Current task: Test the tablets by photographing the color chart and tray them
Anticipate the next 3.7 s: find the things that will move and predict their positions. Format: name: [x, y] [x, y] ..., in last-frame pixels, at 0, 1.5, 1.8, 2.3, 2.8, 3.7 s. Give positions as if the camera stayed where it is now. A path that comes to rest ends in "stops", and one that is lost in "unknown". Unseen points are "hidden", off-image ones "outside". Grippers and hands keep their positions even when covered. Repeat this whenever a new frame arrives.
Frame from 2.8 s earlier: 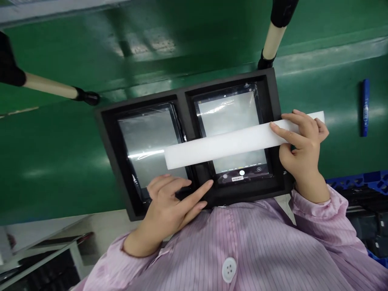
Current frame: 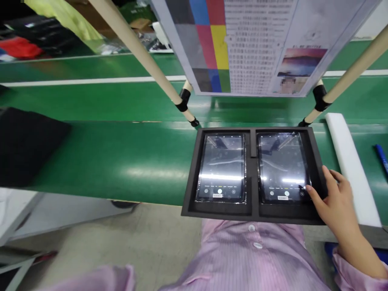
black tablet: [222, 167] [221, 163] [226, 161] [243, 136] [243, 135] [226, 164]

